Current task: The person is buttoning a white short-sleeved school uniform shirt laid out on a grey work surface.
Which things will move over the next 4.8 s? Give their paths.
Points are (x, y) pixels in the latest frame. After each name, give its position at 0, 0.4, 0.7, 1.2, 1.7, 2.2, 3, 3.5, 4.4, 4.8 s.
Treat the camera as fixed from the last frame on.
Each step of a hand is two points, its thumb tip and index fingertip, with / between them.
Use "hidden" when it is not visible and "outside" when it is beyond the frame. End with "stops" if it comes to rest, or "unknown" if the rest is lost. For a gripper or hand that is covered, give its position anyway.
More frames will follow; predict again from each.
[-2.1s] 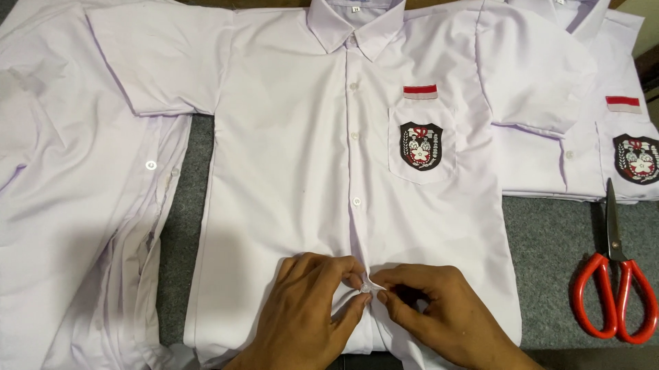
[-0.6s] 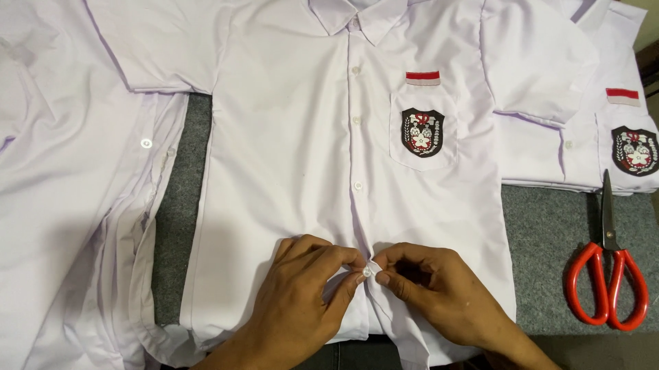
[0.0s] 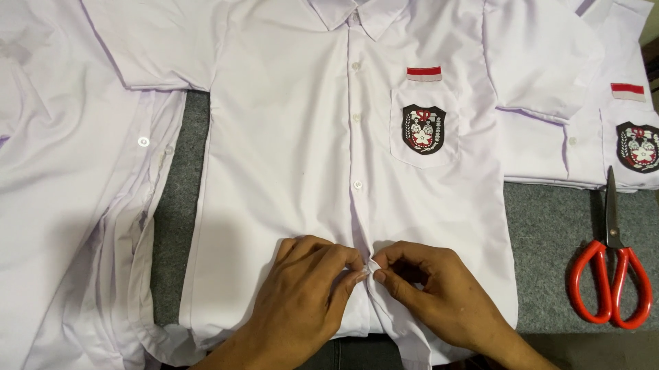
left hand: (359, 275)/(355, 274) (356, 274)/(356, 272) (357, 273)/(355, 273) (359, 273)/(355, 272) (360, 278)/(351, 268) (355, 273)/(350, 266) (354, 270)/(348, 266) (351, 270)/(346, 269) (352, 269)/(344, 258) (351, 268)/(339, 267)
right hand: (377, 273)/(369, 276) (374, 270)/(369, 277) (379, 276)/(370, 276) (378, 275)/(363, 274) (365, 282)/(366, 269) (369, 280)/(365, 277) (374, 280)/(366, 275) (372, 280)/(365, 275) stops

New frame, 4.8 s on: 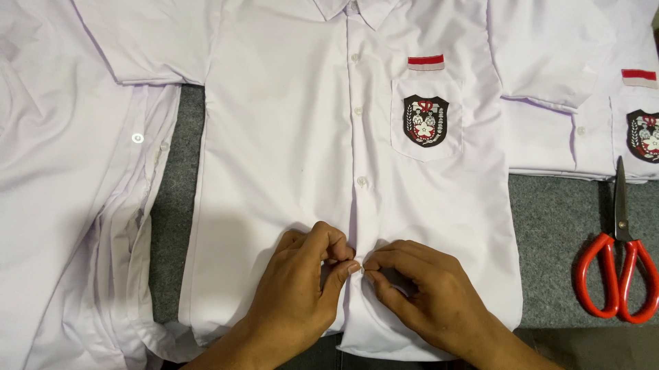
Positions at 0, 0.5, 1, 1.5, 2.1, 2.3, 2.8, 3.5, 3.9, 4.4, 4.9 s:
left hand: (351, 263)/(339, 263) (356, 265)/(344, 250) (354, 266)/(332, 247) (354, 272)/(346, 261) (353, 268)/(345, 258) (354, 268)/(344, 264) (356, 268)/(346, 265) (347, 267)/(346, 246) (353, 272)/(350, 242) (348, 272)/(338, 250) (357, 273)/(349, 251)

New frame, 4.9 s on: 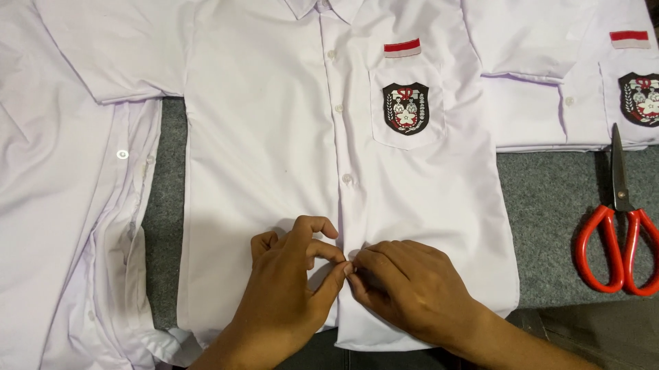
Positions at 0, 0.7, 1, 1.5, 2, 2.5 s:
left hand: (346, 266)/(336, 245) (341, 262)/(325, 250) (338, 266)/(323, 256) (350, 268)/(339, 245) (339, 266)/(328, 227) (344, 267)/(338, 252)

